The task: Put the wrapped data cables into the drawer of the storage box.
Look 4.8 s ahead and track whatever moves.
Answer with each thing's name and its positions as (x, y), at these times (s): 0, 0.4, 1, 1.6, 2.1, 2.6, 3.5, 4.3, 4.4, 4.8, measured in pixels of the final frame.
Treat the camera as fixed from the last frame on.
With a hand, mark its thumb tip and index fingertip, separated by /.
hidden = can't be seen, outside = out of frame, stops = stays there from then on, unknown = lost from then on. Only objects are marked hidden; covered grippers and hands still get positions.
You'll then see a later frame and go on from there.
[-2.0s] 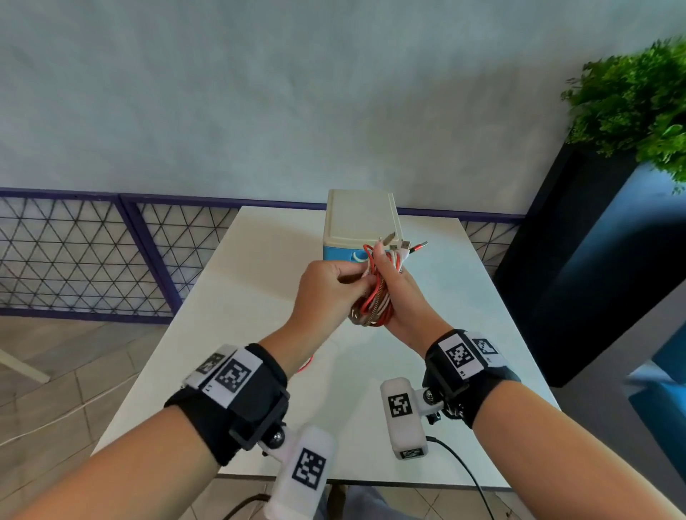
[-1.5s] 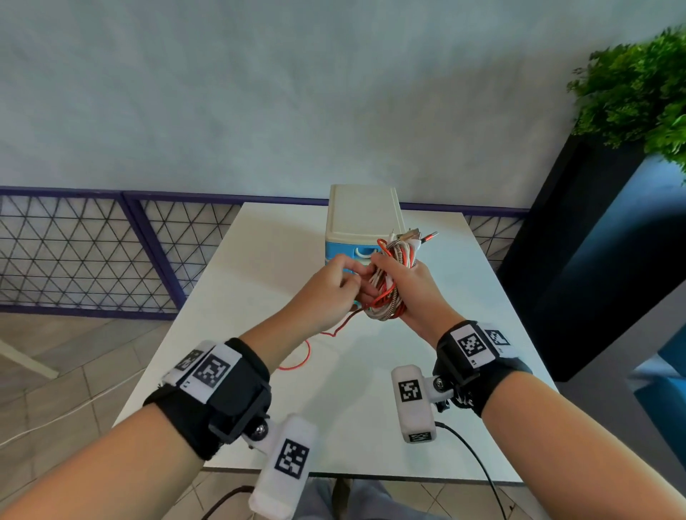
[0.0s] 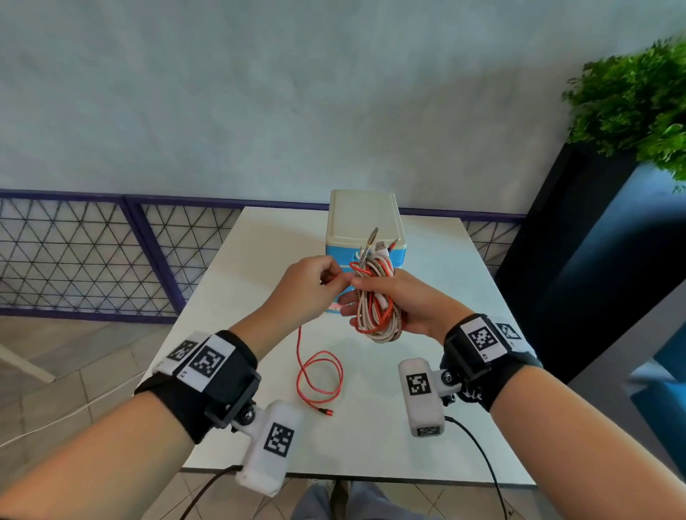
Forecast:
bundle of red and white data cables: (376, 297) (379, 290) (369, 294) (402, 254) (388, 281) (381, 304) (381, 292) (411, 266) (406, 271) (383, 290)
left hand: (352, 269)/(341, 281) (360, 271)/(376, 268) (381, 287)/(379, 296) (364, 290)/(372, 299) (360, 305)/(353, 298) (373, 308)/(349, 266) (389, 279)/(394, 287) (356, 347)/(361, 367) (351, 332)/(351, 342) (360, 275)/(353, 284)
right hand: (350, 282)/(342, 282) (355, 260)/(354, 272) (350, 270)/(339, 274) (386, 239)/(391, 241) (367, 265)/(362, 271) (350, 294)/(350, 296) (369, 254)/(361, 275) (400, 245)/(401, 250) (392, 251)/(390, 254) (358, 279)/(357, 272)

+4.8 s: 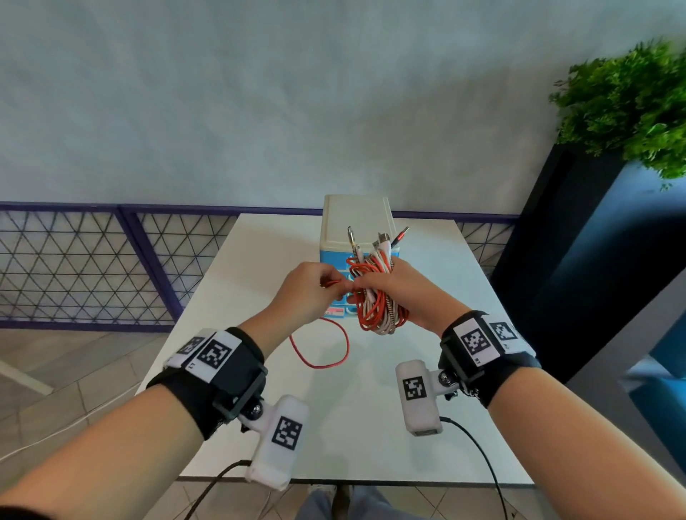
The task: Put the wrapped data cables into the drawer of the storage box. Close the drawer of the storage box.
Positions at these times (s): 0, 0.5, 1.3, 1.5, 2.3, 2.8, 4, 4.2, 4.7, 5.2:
bundle of red and white data cables: (375, 294) (396, 291) (395, 286) (419, 274) (383, 307) (369, 304) (379, 335) (353, 309) (350, 321) (350, 325)
left hand: (352, 279)/(346, 288) (323, 268)/(327, 281) (369, 293)/(368, 309) (352, 332)/(350, 350) (337, 284)/(338, 301) (361, 289)/(365, 287) (346, 304)/(353, 303) (340, 308)/(345, 296) (336, 336)/(339, 325) (340, 337)/(338, 327)
right hand: (350, 283)/(349, 276) (377, 274)/(380, 270) (380, 270)/(382, 268) (407, 253)/(409, 254) (363, 298)/(362, 291) (348, 278)/(336, 272) (349, 333)/(351, 330) (339, 326)/(359, 285) (356, 326)/(358, 305) (360, 344)/(363, 292)

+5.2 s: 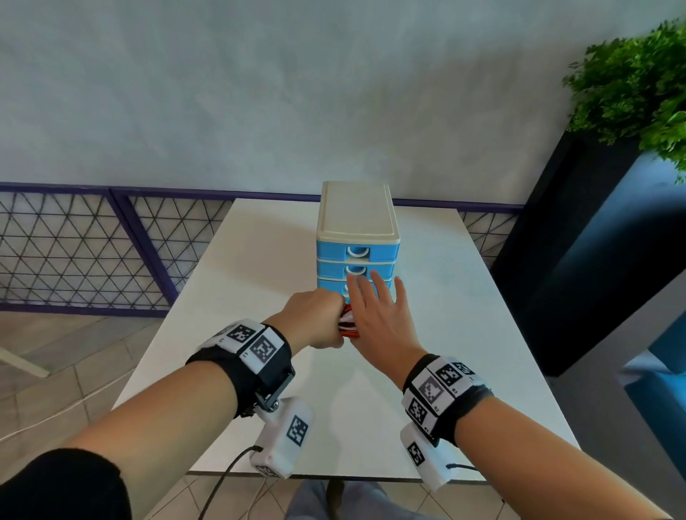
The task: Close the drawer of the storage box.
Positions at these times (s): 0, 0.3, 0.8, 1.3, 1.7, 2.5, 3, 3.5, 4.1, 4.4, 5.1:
bundle of red and white data cables: (347, 321) (358, 311) (358, 277) (352, 271) (365, 267) (346, 258) (353, 259) (354, 261) (348, 258) (349, 258) (354, 251)
left hand: (336, 333)/(335, 322) (348, 318)/(353, 307) (364, 284)/(354, 247) (328, 236)/(339, 235) (335, 265)/(340, 238) (338, 248)/(345, 243) (339, 249)/(337, 224) (339, 256)/(344, 236) (352, 294)/(347, 226) (351, 291)/(345, 234) (351, 266)/(340, 239)
right hand: (357, 340)/(361, 286) (363, 316)/(359, 281) (369, 283)/(363, 247) (362, 277)/(359, 259) (381, 286)/(374, 270) (370, 270)/(372, 268) (334, 274)/(372, 256) (377, 287)/(347, 266) (360, 277)/(358, 251) (363, 279)/(357, 254) (382, 250)/(370, 243)

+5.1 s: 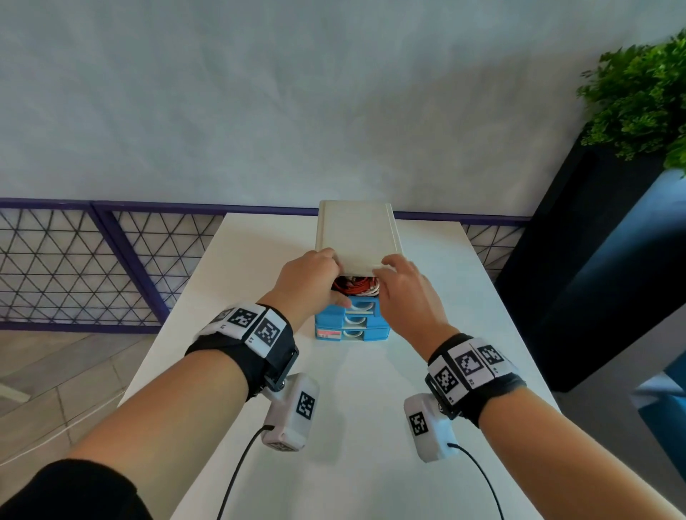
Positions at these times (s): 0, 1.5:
blue plastic drawer: (357, 301) (366, 285)
left hand: (352, 304)/(340, 271) (344, 277)/(342, 264)
right hand: (388, 285)/(373, 276) (396, 269)/(382, 271)

